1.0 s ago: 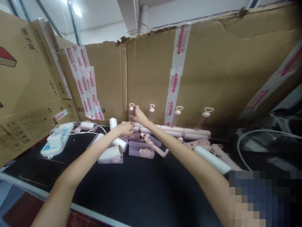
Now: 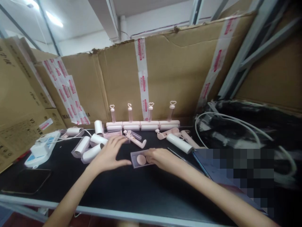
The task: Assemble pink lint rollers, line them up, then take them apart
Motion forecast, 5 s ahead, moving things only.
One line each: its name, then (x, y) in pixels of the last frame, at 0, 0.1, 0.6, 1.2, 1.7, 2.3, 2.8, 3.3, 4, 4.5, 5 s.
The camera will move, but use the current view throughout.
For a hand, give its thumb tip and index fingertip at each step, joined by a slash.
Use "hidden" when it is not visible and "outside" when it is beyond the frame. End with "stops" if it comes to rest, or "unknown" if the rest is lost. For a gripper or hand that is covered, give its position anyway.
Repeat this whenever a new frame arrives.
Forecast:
translucent roller cover: (142, 159) (143, 159) (148, 161) (141, 156) (130, 147) stops
round pink end cap: (149, 158) (152, 156) (166, 146) (182, 135) (156, 165) (142, 164) (139, 160) (132, 153) hidden hidden hidden
round pink end cap: (141, 160) (143, 161) (146, 164) (136, 160) hidden hidden hidden hidden (141, 151) (139, 156) (140, 158)
white adhesive roll: (179, 143) (179, 143) (179, 143) (179, 143) (140, 167) (138, 169) (136, 169) (135, 171) (136, 165) (135, 164) (134, 168)
left hand: (129, 158)/(127, 139) (117, 146)/(114, 137) (116, 151)/(111, 136) (131, 160)/(132, 144) (141, 169)/(135, 146) (145, 175)/(138, 157) (136, 190)/(133, 156) (133, 155)/(135, 151) (139, 169)/(138, 152) (139, 168)/(141, 157) (138, 178)/(138, 153)
right hand: (150, 158)/(143, 158) (153, 158)/(147, 160) (155, 155)/(148, 156) (173, 137)/(180, 136) (144, 170)/(147, 164) (134, 157)/(132, 152) (133, 171)/(130, 159) (143, 184)/(138, 173) (135, 150)/(127, 145) (137, 165)/(124, 155) (133, 171)/(124, 157)

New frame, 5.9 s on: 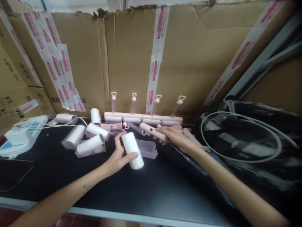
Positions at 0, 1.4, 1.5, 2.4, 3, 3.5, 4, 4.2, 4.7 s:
white adhesive roll: (133, 151) (138, 169) (137, 166) (135, 156) (137, 162) (138, 175) (143, 186) (143, 187) (143, 173)
pink roller frame: (153, 132) (153, 184) (151, 181) (153, 161) (151, 168) (146, 188) (150, 203) (149, 203) (149, 185)
left hand: (137, 152)/(127, 133) (151, 187)/(141, 149) (150, 181)/(140, 144) (145, 154)/(130, 138) (149, 173)/(139, 141) (145, 193)/(149, 161) (147, 217)/(150, 177) (146, 216)/(150, 179) (147, 200)/(151, 174)
right hand: (157, 129)/(153, 134) (163, 178)/(154, 157) (159, 173)/(151, 151) (153, 162)/(156, 135) (148, 170)/(155, 143) (156, 169)/(148, 164) (160, 175)/(162, 180) (162, 179)/(161, 180) (162, 170)/(139, 152)

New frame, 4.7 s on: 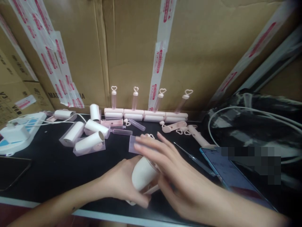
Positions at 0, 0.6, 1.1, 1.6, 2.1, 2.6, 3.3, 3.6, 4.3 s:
translucent roller cover: (134, 145) (134, 145) (134, 145) (152, 170) (150, 171) (141, 184) (136, 182) stops
white adhesive roll: (143, 173) (122, 143) (159, 131) (149, 161) (144, 169) (144, 176) (142, 174) stops
pink roller frame: (151, 188) (132, 138) (169, 122) (149, 151) (143, 161) (145, 166) stops
translucent pink handle tube: (122, 132) (122, 132) (122, 132) (122, 132) (122, 132) (119, 131) (145, 160) (143, 156) (142, 156)
left hand: (148, 203)/(152, 174) (136, 141)/(135, 137) (141, 160)/(136, 134) (141, 174)/(137, 148) (135, 180)/(134, 143) (135, 185)/(141, 155) (135, 183)/(138, 156) stops
right hand: (165, 172)/(139, 152) (153, 167)/(153, 141) (163, 136)/(164, 119) (155, 158)/(145, 143) (152, 163)/(139, 149) (124, 135)/(125, 130) (152, 159)/(152, 157) (148, 155)/(150, 152) (150, 157)/(155, 154)

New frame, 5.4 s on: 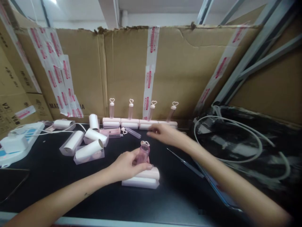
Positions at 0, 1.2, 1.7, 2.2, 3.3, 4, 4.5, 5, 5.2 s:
translucent roller cover: (141, 183) (135, 183) (135, 186) (133, 186) (132, 191) (127, 197) (123, 198) (122, 195) (121, 196)
white adhesive roll: (141, 181) (135, 180) (134, 183) (133, 183) (132, 188) (126, 194) (122, 195) stops
pink roller frame: (145, 173) (137, 173) (138, 176) (136, 176) (135, 181) (121, 188) (116, 191) (116, 187) (115, 188)
translucent pink handle tube: (143, 154) (135, 157) (135, 159) (135, 160) (135, 162) (131, 162) (128, 163) (127, 161) (126, 160)
pink heart-loop cap: (145, 143) (143, 141) (143, 141) (142, 142) (141, 143) (132, 145) (134, 149) (129, 171) (137, 151)
left hand: (151, 166)/(147, 163) (145, 164)/(140, 163) (145, 166)/(141, 162) (145, 167)/(142, 160) (143, 168)/(141, 163) (146, 164)/(136, 167) (140, 169)/(133, 165) (140, 167)/(135, 162) (138, 169)/(131, 168)
right hand: (145, 139)/(148, 139) (141, 145)/(137, 150) (137, 156)/(139, 143) (136, 155)/(134, 157) (135, 148)/(132, 143) (130, 154)/(122, 144) (128, 157)/(127, 157) (123, 170)/(122, 172) (131, 155)/(131, 148)

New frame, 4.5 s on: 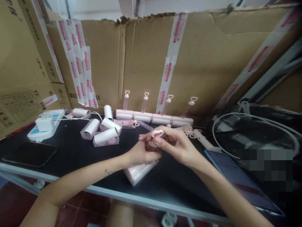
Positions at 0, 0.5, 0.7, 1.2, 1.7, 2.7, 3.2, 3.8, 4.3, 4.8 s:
translucent roller cover: (143, 176) (141, 174) (141, 175) (141, 176) (156, 155) (177, 127) (150, 124) stops
white adhesive roll: (141, 173) (140, 172) (140, 173) (140, 174) (156, 153) (176, 125) (150, 123) stops
pink roller frame: (137, 169) (137, 167) (137, 168) (137, 170) (154, 148) (178, 119) (150, 118) stops
translucent pink handle tube: (150, 146) (149, 145) (149, 144) (149, 148) (165, 131) (186, 108) (153, 110) stops
pink heart-loop cap: (156, 136) (150, 153) (158, 137) (154, 136) (152, 136) (193, 92) (155, 98) stops
translucent roller cover: (107, 141) (107, 141) (107, 141) (107, 141) (107, 141) (107, 141) (107, 141) (111, 140) (148, 143) (146, 139)
white adhesive roll: (106, 136) (106, 136) (106, 136) (106, 136) (106, 136) (106, 136) (106, 136) (110, 135) (149, 135) (153, 130)
pink roller frame: hidden hidden hidden hidden (182, 130) (182, 130) (182, 130) (176, 134) (174, 148) (141, 155)
left hand: (160, 154)/(152, 150) (158, 153)/(154, 148) (157, 154)/(150, 153) (160, 157)/(163, 144) unknown
right hand: (153, 139)/(150, 141) (147, 151)/(145, 152) (154, 139)/(154, 134) (148, 140)/(146, 140) (153, 139)/(143, 134) (178, 112)/(180, 111) (152, 112)/(151, 107) (179, 138)/(176, 137) (196, 157)/(186, 155) (167, 164)/(160, 159)

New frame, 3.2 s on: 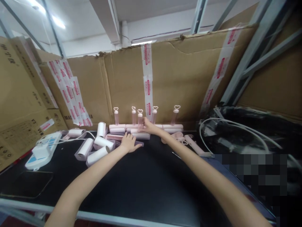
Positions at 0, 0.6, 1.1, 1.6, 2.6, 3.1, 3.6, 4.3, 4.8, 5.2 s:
translucent roller cover: (99, 160) (103, 159) (139, 156) (134, 151) stops
white adhesive roll: (98, 155) (101, 154) (137, 150) (136, 147) (154, 147) (153, 146) (152, 145) (121, 163) (128, 171) (133, 177)
pink roller frame: (173, 137) (167, 143) (161, 161) (129, 172) (144, 175) (143, 173) (142, 173) (139, 163) stops
pink heart-loop cap: hidden hidden (150, 176) (150, 178) (157, 158) stops
round pink end cap: hidden hidden hidden hidden (131, 154) (132, 152) (136, 153) (145, 156) (140, 168) (136, 176)
left hand: (143, 145)/(136, 138) (99, 166)/(103, 149) (135, 159)/(136, 145) (127, 150)/(128, 144) (134, 181)/(136, 170) (133, 179)/(133, 169) (134, 179)/(134, 168) (130, 178)/(130, 161) (140, 189)/(147, 172) (139, 198)/(135, 160)
right hand: (140, 126)/(139, 121) (167, 149)/(165, 148) (174, 171)/(167, 170) (155, 179)/(149, 174) (161, 145)/(162, 135) (131, 151)/(128, 150) (153, 142)/(155, 140) (143, 159)/(136, 155) (136, 193)/(121, 170) (140, 163)/(131, 158)

